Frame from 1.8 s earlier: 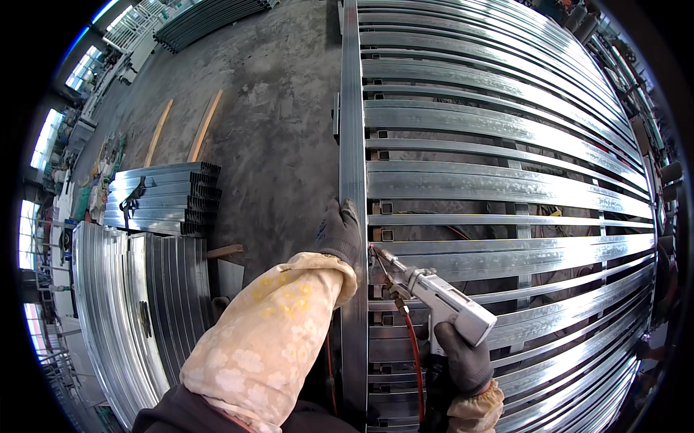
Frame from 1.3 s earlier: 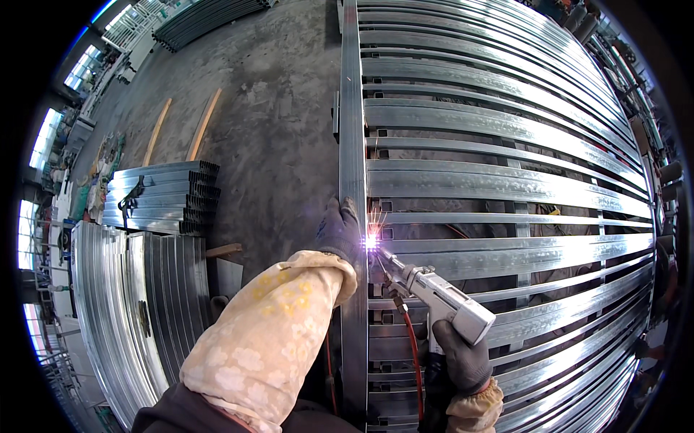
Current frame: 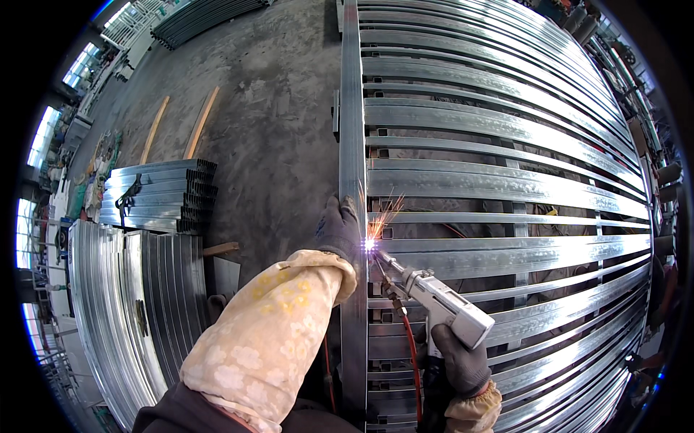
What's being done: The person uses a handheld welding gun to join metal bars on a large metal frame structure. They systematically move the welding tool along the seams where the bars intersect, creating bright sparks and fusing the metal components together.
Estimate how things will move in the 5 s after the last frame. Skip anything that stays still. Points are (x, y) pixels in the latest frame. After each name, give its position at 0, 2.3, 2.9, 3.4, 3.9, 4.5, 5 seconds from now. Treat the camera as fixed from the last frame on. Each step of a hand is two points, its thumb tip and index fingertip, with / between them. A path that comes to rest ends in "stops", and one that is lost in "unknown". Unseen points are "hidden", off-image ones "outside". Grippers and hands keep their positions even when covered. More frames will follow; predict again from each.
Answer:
white handheld welding gun: (440, 302) (442, 304) (443, 314) (442, 315) (441, 316) stops
left hand: (346, 197)/(344, 201) (343, 197)/(341, 199) (353, 282)/(345, 256) (392, 347)/(388, 303) (388, 347)/(391, 306) (387, 349)/(392, 309) unknown
right hand: (436, 329)/(432, 313) (438, 330)/(434, 311) (440, 343)/(436, 327) (437, 342)/(435, 323) (437, 343)/(433, 323) (435, 347)/(429, 331) (434, 349)/(430, 333)

